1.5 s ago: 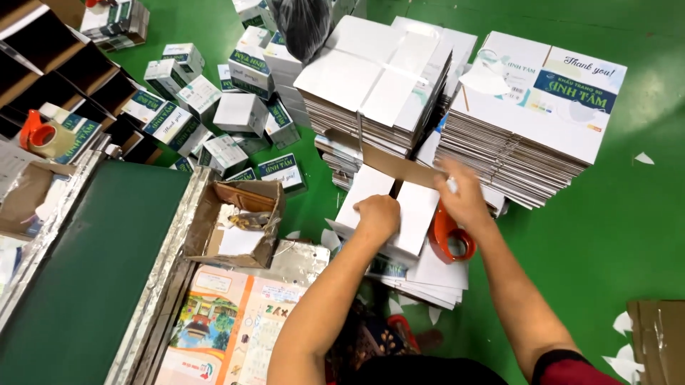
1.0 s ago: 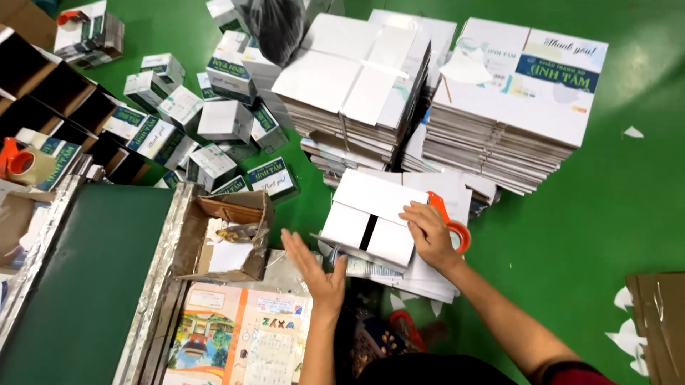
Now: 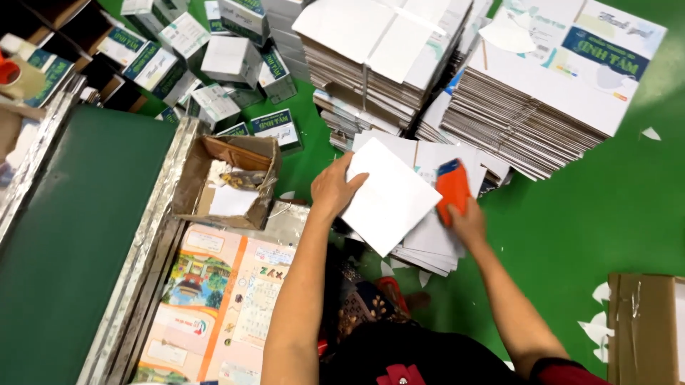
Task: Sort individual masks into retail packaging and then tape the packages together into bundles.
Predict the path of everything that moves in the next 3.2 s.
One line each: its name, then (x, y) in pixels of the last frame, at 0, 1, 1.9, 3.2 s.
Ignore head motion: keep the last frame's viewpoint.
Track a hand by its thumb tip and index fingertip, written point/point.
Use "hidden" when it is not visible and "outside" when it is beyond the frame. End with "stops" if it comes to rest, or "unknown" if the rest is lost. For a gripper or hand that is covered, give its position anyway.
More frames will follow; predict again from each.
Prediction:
white printed cardboard box: (387, 196) (366, 214) (369, 200) (373, 209)
orange tape dispenser: (453, 192) (389, 187) (394, 201) hidden
left hand: (367, 176)/(355, 154) (345, 145)/(352, 156) (349, 158)/(333, 149) (415, 229)/(403, 204)
right hand: (448, 206)/(460, 198) (420, 203)/(404, 189) (414, 199)/(407, 201) unknown

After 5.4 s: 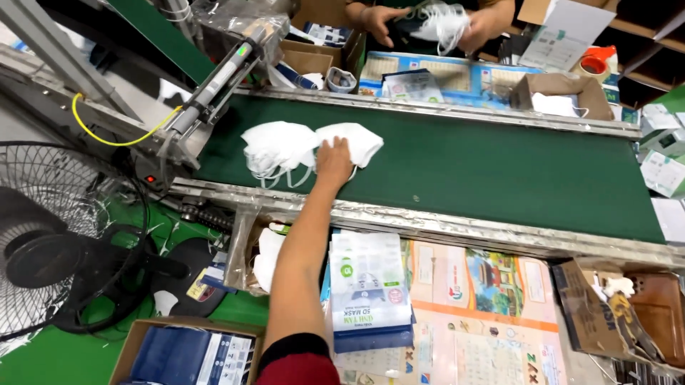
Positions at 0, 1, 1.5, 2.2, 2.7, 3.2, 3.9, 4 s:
stack of white masks: (349, 144) (525, 381) (504, 374) outside (524, 369) (514, 382) outside outside
white and blue mask pouch: (369, 287) (369, 287) (369, 287) (369, 287) (382, 280) (374, 273) (481, 354) (483, 344)
left hand: (350, 163)/(343, 143) (477, 370)/(488, 346) (473, 375)/(479, 351) outside/(474, 378) (366, 347)/(370, 334) (369, 319)/(366, 311) (466, 366)/(456, 371) (474, 363)/(465, 375)
right hand: (659, 375)/(667, 340) outside/(501, 367) outside/(508, 356) outside/(486, 367) (540, 363)/(541, 352) (531, 367)/(521, 350) (498, 373)/(501, 361) (504, 376)/(513, 364)

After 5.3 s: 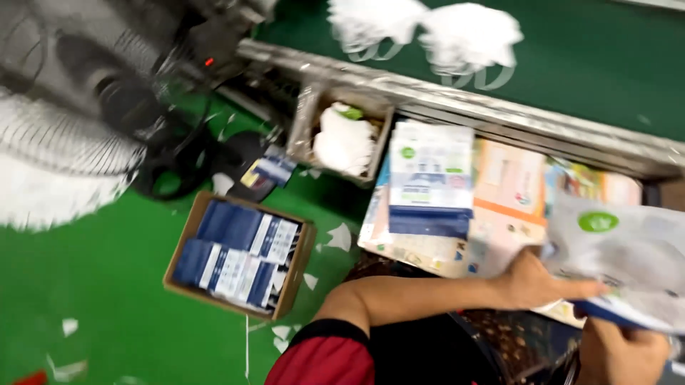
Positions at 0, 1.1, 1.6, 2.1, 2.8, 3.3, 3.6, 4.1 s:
stack of white masks: (469, 38) (469, 38) (526, 1) (633, 116) (557, 223) (532, 218) (510, 270) (528, 255)
white and blue mask pouch: (621, 262) (564, 274) (659, 203) (652, 204) stops
left hand: (597, 292)/(590, 269) (527, 250)/(523, 246) (533, 60)/(545, 7) (573, 151)/(601, 129) (511, 236)/(525, 216) (503, 234)/(512, 208) (471, 244)/(473, 240) (417, 214)/(418, 213)
right hand: (587, 308)/(600, 300) (616, 294)/(610, 292) outside (595, 183)/(605, 166) (523, 252)/(570, 219) (519, 245)/(527, 224) (513, 273)/(516, 247) (557, 253)/(560, 246)

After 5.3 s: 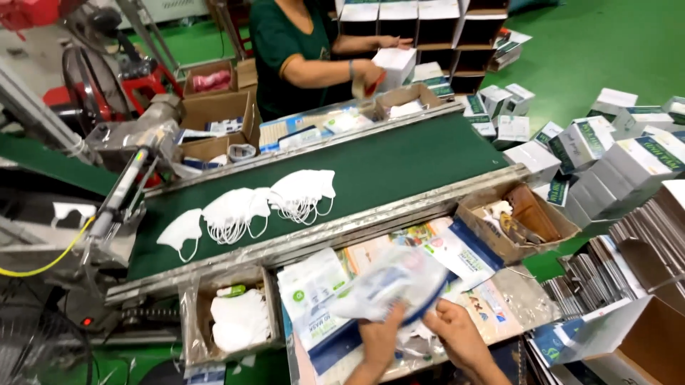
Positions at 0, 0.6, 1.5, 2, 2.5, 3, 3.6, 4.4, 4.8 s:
stack of white masks: (302, 192) (302, 192) (302, 192) (311, 183) (426, 246) (453, 300) (434, 313) (429, 347) (444, 314)
single white mask: hidden hidden hidden hidden (325, 180) (362, 187) hidden hidden hidden
white and blue mask pouch: (391, 287) (439, 271) (440, 286) (426, 258) stops
left hand: (407, 307)/(397, 291) (449, 347)/(442, 318) (401, 274)/(397, 263) (312, 193)/(312, 187) (409, 249)/(409, 233) (352, 211)/(350, 213) (422, 326)/(423, 302) (416, 356)/(415, 339) (337, 370)/(336, 361)
right hand: (425, 313)/(417, 299) (454, 307)/(445, 292) (482, 269)/(484, 271) (481, 264)/(483, 247) (439, 256)/(440, 240) (462, 307)/(466, 292) (439, 332)/(437, 310) (434, 354)/(422, 311) (459, 314)/(452, 301)

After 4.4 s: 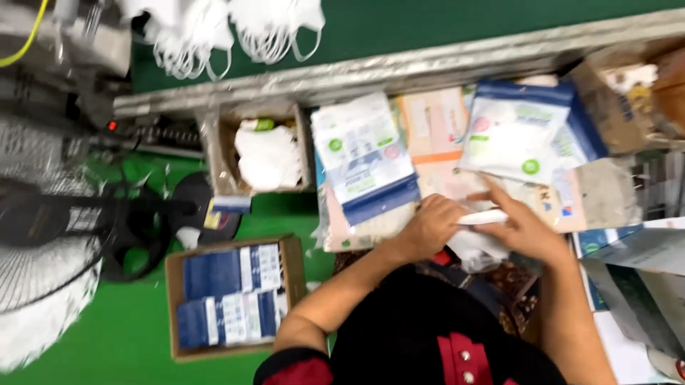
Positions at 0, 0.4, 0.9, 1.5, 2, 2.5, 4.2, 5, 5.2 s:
stack of white masks: (479, 227) (514, 194) (453, 205) (498, 212) (473, 181) hidden hidden hidden hidden
stack of white masks: (268, 157) (268, 157) (268, 157) (268, 157) (268, 157) (268, 157) (246, 106) (459, 197) (458, 205)
white and blue mask pouch: (364, 156) (367, 147) (415, 158) (493, 166) (483, 152) (497, 166) (579, 102) stops
left hand: (456, 223)/(463, 208) (367, 205)/(368, 198) (414, 200)/(413, 199) (447, 220)/(438, 203) (486, 202)/(478, 175) (500, 239)/(493, 211) (244, 117)/(236, 109) (454, 214)/(454, 189) (446, 209)/(450, 183)
right hand: (475, 224)/(482, 178) (526, 194)/(524, 178) (460, 186)/(451, 178) (511, 191)/(521, 171) (495, 203)/(495, 187) (513, 211)/(508, 189) (611, 186)/(613, 164) (466, 212)/(468, 182) (467, 211)/(465, 187)

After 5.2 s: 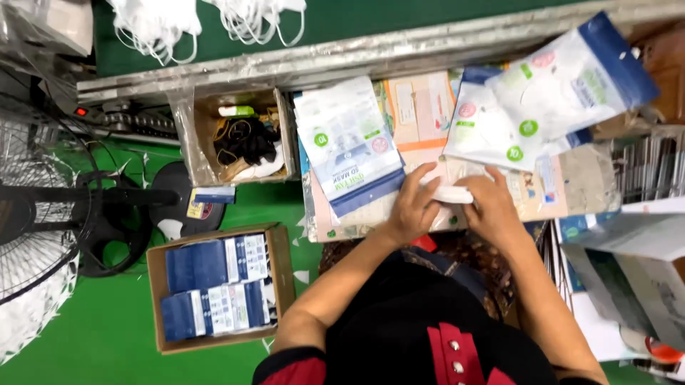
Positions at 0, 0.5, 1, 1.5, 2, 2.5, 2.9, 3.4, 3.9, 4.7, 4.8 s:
stack of white masks: (452, 196) (473, 225) (458, 204) (444, 183) (441, 189) (419, 184) (456, 198) (441, 176) (403, 143) hidden hidden
white and blue mask pouch: (349, 145) (349, 145) (368, 147) (375, 117) (354, 110) (385, 146) (425, 159) (419, 132) (391, 119) (431, 217) (436, 223)
left hand: (439, 199)/(446, 173) (448, 218)/(454, 200) (380, 213)/(378, 195) (380, 193)/(377, 187) (353, 157)/(353, 155) (396, 169)/(388, 166) (429, 192)/(418, 201) unknown
right hand: (460, 201)/(460, 177) (484, 223)/(471, 191) unknown

